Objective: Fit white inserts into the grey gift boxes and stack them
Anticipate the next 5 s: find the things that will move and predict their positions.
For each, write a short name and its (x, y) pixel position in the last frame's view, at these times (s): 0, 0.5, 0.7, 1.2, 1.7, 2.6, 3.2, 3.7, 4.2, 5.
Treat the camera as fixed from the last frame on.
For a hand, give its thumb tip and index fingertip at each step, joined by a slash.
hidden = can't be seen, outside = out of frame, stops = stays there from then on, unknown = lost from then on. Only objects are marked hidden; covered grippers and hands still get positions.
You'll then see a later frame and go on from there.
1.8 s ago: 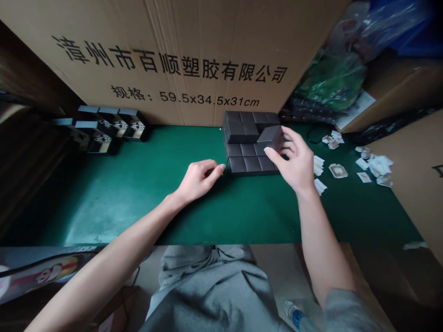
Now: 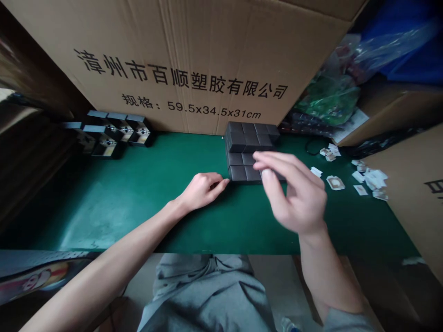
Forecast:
open grey hinged gift box: (101, 141) (101, 141) (101, 141) (101, 141) (101, 141) (189, 146) (197, 161) (200, 160) (197, 158) (210, 158)
white insert: (317, 198) (317, 198) (317, 198) (317, 198) (317, 198) (317, 198) (317, 198) (319, 196) (258, 180) (219, 164)
left hand: (229, 181)/(217, 192) (229, 180)/(216, 191) (229, 180)/(215, 191) (224, 172)/(200, 185) (204, 156)/(191, 176) (199, 155)/(199, 165) (189, 140)/(206, 155) (191, 140)/(208, 153) (188, 137)/(207, 150) (197, 140)/(223, 158)
right hand: (275, 178)/(254, 155) (162, 279)/(159, 262) (134, 304)/(144, 274) (118, 196)/(112, 196) (112, 175)/(96, 169) (193, 167)/(176, 169) (219, 172)/(212, 168) (314, 197)/(315, 193) (267, 188)/(263, 186) (228, 172)/(221, 169)

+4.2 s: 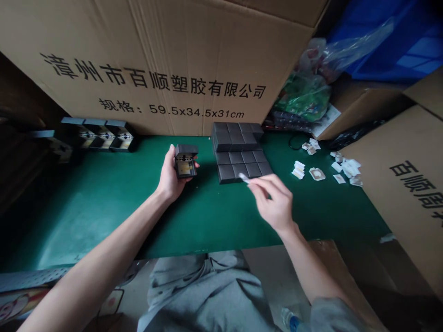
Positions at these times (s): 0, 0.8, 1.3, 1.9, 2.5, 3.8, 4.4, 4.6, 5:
open grey hinged gift box: (186, 161) (199, 160) (196, 164) (201, 164) (206, 165) (207, 169) (206, 172) (208, 173) (210, 178)
white insert: (244, 178) (206, 165) (211, 169) (211, 166) (208, 171) (206, 172) (206, 173) (205, 175) (204, 178)
left hand: (174, 140)/(194, 153) (183, 143)/(211, 159) (186, 144)/(212, 159) (193, 152)/(212, 158) (208, 182)/(210, 160) (212, 180)/(212, 165) (213, 180)/(212, 168) (214, 183)/(215, 169) (210, 187)/(215, 161)
right hand: (254, 185)/(249, 183) (215, 172)/(209, 170) (211, 174)/(216, 153) (216, 166)/(221, 153) (215, 171)/(219, 152) (213, 173)/(216, 159) (213, 175)/(212, 160) (210, 174)/(212, 162) (207, 175)/(209, 169)

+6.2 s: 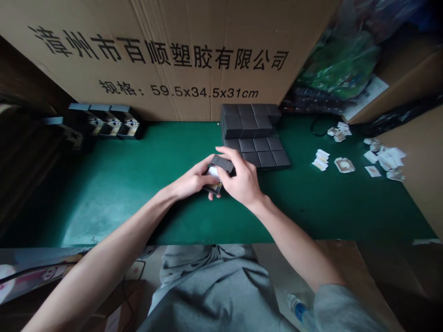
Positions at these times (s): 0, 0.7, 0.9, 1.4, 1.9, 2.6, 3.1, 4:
open grey hinged gift box: (219, 172) (223, 169) (224, 167) (220, 160) (221, 162) stops
white insert: (214, 172) (216, 167) (218, 165) (217, 161) (217, 162) stops
left hand: (223, 181)/(224, 169) (224, 175)/(225, 161) (223, 171)/(224, 159) (221, 170)/(221, 160) (221, 166)/(222, 163) (220, 166)/(222, 167) (216, 158)/(219, 167) (214, 160)/(220, 155)
right hand: (222, 166)/(215, 151) (226, 162)/(218, 149) (228, 159)/(221, 148) (227, 159)/(225, 137) (225, 159)/(225, 139) (228, 157)/(222, 142) (231, 156)/(223, 141) (232, 156)/(224, 138)

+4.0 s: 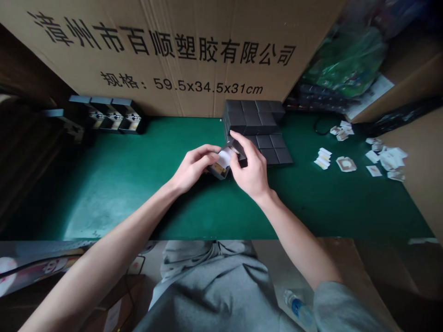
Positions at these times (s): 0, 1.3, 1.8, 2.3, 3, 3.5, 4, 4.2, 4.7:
open grey hinged gift box: (224, 160) (205, 155) (207, 157) (210, 158) (208, 158) (209, 158) (212, 161) (212, 161) (207, 155)
white insert: (223, 160) (210, 156) (210, 161) (213, 161) (210, 161) hidden hidden hidden (210, 161)
left hand: (217, 155)/(222, 151) (212, 147)/(213, 139) (215, 152)/(214, 150) (217, 155)/(216, 155) (214, 154)/(214, 154) (212, 155)/(213, 156) (210, 158)/(214, 156) (210, 158)/(212, 160) (214, 151)/(215, 146)
right hand: (236, 152)/(228, 133) (225, 153)/(221, 148) (212, 178)/(209, 176) (209, 179)/(207, 177) (203, 181)/(209, 175) (203, 180)/(210, 172) (202, 184)/(214, 176) (201, 185)/(214, 177) (206, 177)/(211, 170)

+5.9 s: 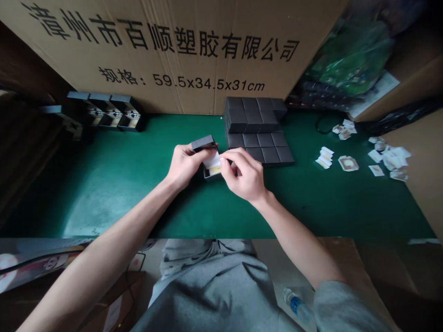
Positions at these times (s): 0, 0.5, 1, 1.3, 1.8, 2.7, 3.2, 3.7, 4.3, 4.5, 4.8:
open grey hinged gift box: (208, 157) (212, 166) (208, 153) (211, 150) (213, 151) (212, 152) (215, 150) stops
white insert: (213, 163) (216, 169) (214, 157) (214, 150) stops
left hand: (215, 152)/(214, 151) (223, 159)/(219, 160) (211, 146)/(207, 145) (211, 143)/(204, 137) (213, 148)/(206, 134) (208, 145)/(205, 138) (212, 146)/(209, 138) (216, 149)/(209, 140) (219, 153)/(211, 141) stops
right hand: (224, 161)/(219, 161) (228, 153)/(226, 145) (228, 151)/(225, 146) (214, 162)/(219, 142) (215, 164)/(222, 140) (216, 164)/(222, 140) (219, 161)/(225, 138) (220, 161)/(225, 138) (220, 161)/(224, 139) (222, 160)/(226, 138) (225, 157)/(223, 138)

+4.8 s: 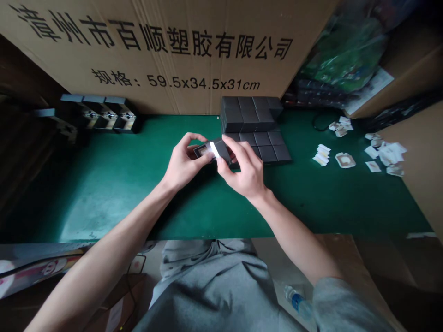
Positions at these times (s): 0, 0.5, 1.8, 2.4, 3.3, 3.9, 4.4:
open grey hinged gift box: (213, 152) (213, 153) (222, 153) stops
white insert: (213, 150) (211, 151) (223, 150) stops
left hand: (216, 157)/(207, 143) (214, 158)/(211, 144) (207, 145)/(212, 146) (215, 151)/(214, 150) (212, 147)/(214, 148) stops
right hand: (221, 157)/(219, 137) (222, 158)/(217, 140) (230, 149)/(230, 130) (235, 149)/(223, 131) (232, 151)/(225, 130) (233, 153)/(221, 134) (232, 152)/(224, 134)

